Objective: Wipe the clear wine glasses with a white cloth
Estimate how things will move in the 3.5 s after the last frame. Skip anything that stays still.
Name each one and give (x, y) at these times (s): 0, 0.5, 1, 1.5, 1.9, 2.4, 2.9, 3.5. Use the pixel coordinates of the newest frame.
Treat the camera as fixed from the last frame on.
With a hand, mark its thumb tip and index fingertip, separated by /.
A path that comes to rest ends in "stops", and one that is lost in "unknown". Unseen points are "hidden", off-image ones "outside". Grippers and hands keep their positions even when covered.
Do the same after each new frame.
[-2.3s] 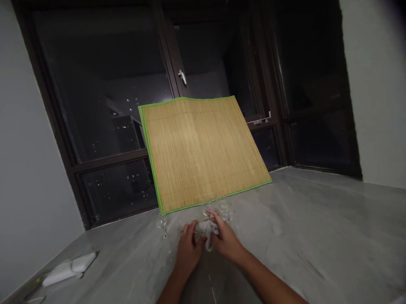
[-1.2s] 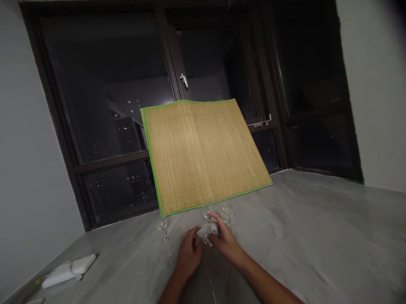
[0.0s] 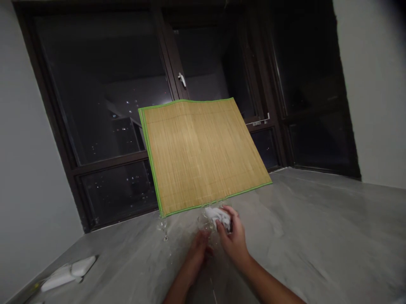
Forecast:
white cloth: (219, 218) (203, 262) (210, 248) (211, 246) (209, 244) (206, 238) (209, 230) (205, 236)
clear wine glass: (163, 226) (163, 226) (165, 229) (170, 227) (186, 228) (195, 236) (189, 235) (193, 237)
left hand: (208, 231)/(211, 230) (159, 237)/(152, 234) (171, 233)/(164, 229) (179, 230)/(173, 231) (187, 235)/(185, 230) (191, 240)/(193, 226) (188, 239)/(187, 226) (191, 245)/(194, 232)
right hand: (220, 220)/(222, 207) (210, 263)/(197, 246) (219, 249)/(208, 236) (220, 248)/(209, 236) (217, 249)/(205, 228) (209, 243)/(202, 225) (209, 234)/(208, 217) (204, 233)/(204, 222)

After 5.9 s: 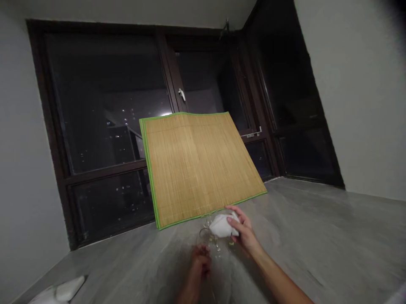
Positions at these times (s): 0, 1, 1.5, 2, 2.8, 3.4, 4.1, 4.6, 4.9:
white cloth: (223, 225) (245, 217) (245, 219) (245, 220) stops
clear wine glass: (208, 225) (208, 225) (208, 225) (208, 225) (208, 225) (208, 225) (208, 225) (206, 240) (198, 249)
clear wine glass: (206, 239) (221, 247) (222, 248) (220, 247) (219, 246) (219, 238) (213, 234) (206, 256) (196, 272)
left hand: (211, 258)/(208, 249) (232, 281)/(226, 254) (237, 279)/(232, 255) (235, 277)/(230, 255) (227, 276)/(222, 247) (226, 264)/(226, 239) (223, 254)/(223, 236) (213, 286)/(220, 257) outside/(214, 269)
right hand: (227, 218)/(225, 208) (249, 216)/(252, 210) (249, 218)/(252, 212) (249, 219)/(252, 212) (250, 220)/(252, 213) (248, 220)/(247, 214) stops

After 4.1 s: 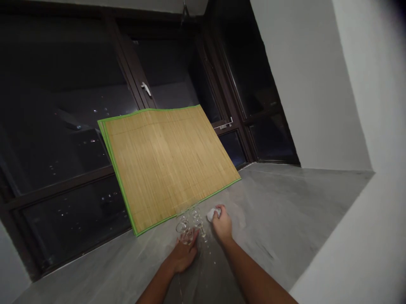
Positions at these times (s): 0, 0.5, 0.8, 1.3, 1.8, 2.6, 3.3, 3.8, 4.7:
clear wine glass: (183, 223) (177, 240) (167, 252) (133, 250) (129, 256) stops
clear wine glass: (184, 232) (172, 257) (161, 278) (129, 266) (123, 274) (120, 279) (114, 284) (109, 288) (112, 287)
left hand: (196, 249)/(198, 231) (185, 283)/(193, 253) outside/(185, 266) (145, 274)/(150, 255) (141, 285)/(146, 265) (128, 301)/(137, 276) outside/(132, 285) outside/(129, 288) outside/(180, 293)

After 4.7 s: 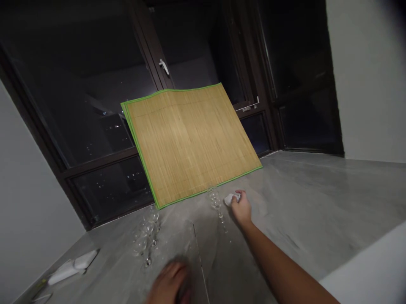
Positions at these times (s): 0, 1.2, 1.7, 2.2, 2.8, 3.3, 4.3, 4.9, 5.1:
white cloth: (232, 198) (231, 199) (229, 200) (228, 201) (229, 201) (227, 203) (226, 204) (219, 207) (220, 211)
clear wine glass: (215, 200) (193, 234) (172, 218) (170, 218) (169, 218) (167, 217) hidden (166, 216) (166, 217)
left hand: (192, 281)/(198, 259) (206, 256)/(208, 233) (181, 234)/(180, 221) (179, 232)/(179, 220) (176, 231)/(178, 223) (173, 231)/(175, 221) unknown
right hand: (234, 197)/(236, 192) (234, 197)/(235, 192) (233, 197)/(235, 192) (231, 198)/(233, 194) (231, 198)/(233, 194) (229, 199)/(231, 194) (230, 199)/(232, 189) (224, 204)/(221, 197) (224, 206)/(221, 198)

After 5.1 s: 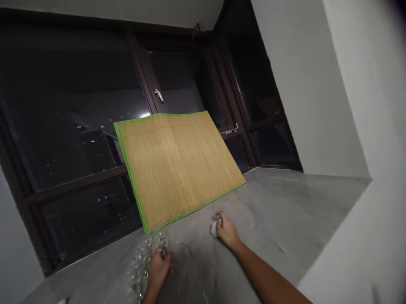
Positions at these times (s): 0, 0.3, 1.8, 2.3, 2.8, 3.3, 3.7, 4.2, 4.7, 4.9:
white cloth: (215, 228) (215, 226) (214, 226) (211, 224) (209, 226) (209, 230) (208, 229) (208, 231) (207, 231) (204, 231)
clear wine glass: (135, 274) (135, 274) (135, 274) (135, 274) (135, 274) (135, 274) (135, 274) (135, 274) (130, 282) (149, 270)
left hand: (168, 250)/(165, 246) (167, 252)/(166, 245) (168, 250)/(167, 244) (170, 252)/(169, 244) (168, 256)/(169, 244) (167, 258)/(169, 245) (167, 258)/(169, 245) (169, 269)/(168, 258) (137, 282)/(126, 283) (163, 270)/(155, 267)
right hand: (218, 222)/(215, 215) (218, 220)/(215, 213) (218, 221)/(215, 214) (214, 220)/(212, 213) (212, 222)/(211, 215) (212, 225)/(210, 217) (211, 225)/(210, 216) (211, 225)/(210, 217) (210, 226)/(208, 218) (208, 226)/(205, 218)

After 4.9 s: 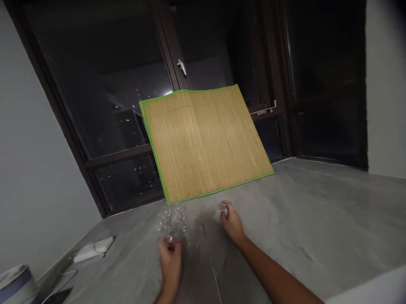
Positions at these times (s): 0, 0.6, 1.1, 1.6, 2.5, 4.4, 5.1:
white cloth: (220, 215) (201, 225) (211, 209) (207, 212) (208, 213) hidden (206, 214)
clear wine glass: (169, 236) (202, 223) (204, 220) (201, 218) (201, 220) (201, 213) (196, 212)
left hand: (180, 238)/(174, 234) (210, 222)/(212, 222) (200, 229)/(200, 216) (197, 227)/(197, 215) (198, 230)/(197, 217) (200, 222)/(196, 214) (200, 219)/(193, 210)
right hand: (224, 211)/(222, 203) (201, 225)/(193, 219) (212, 207)/(211, 198) (209, 216)/(206, 202) (209, 216)/(207, 203) unknown

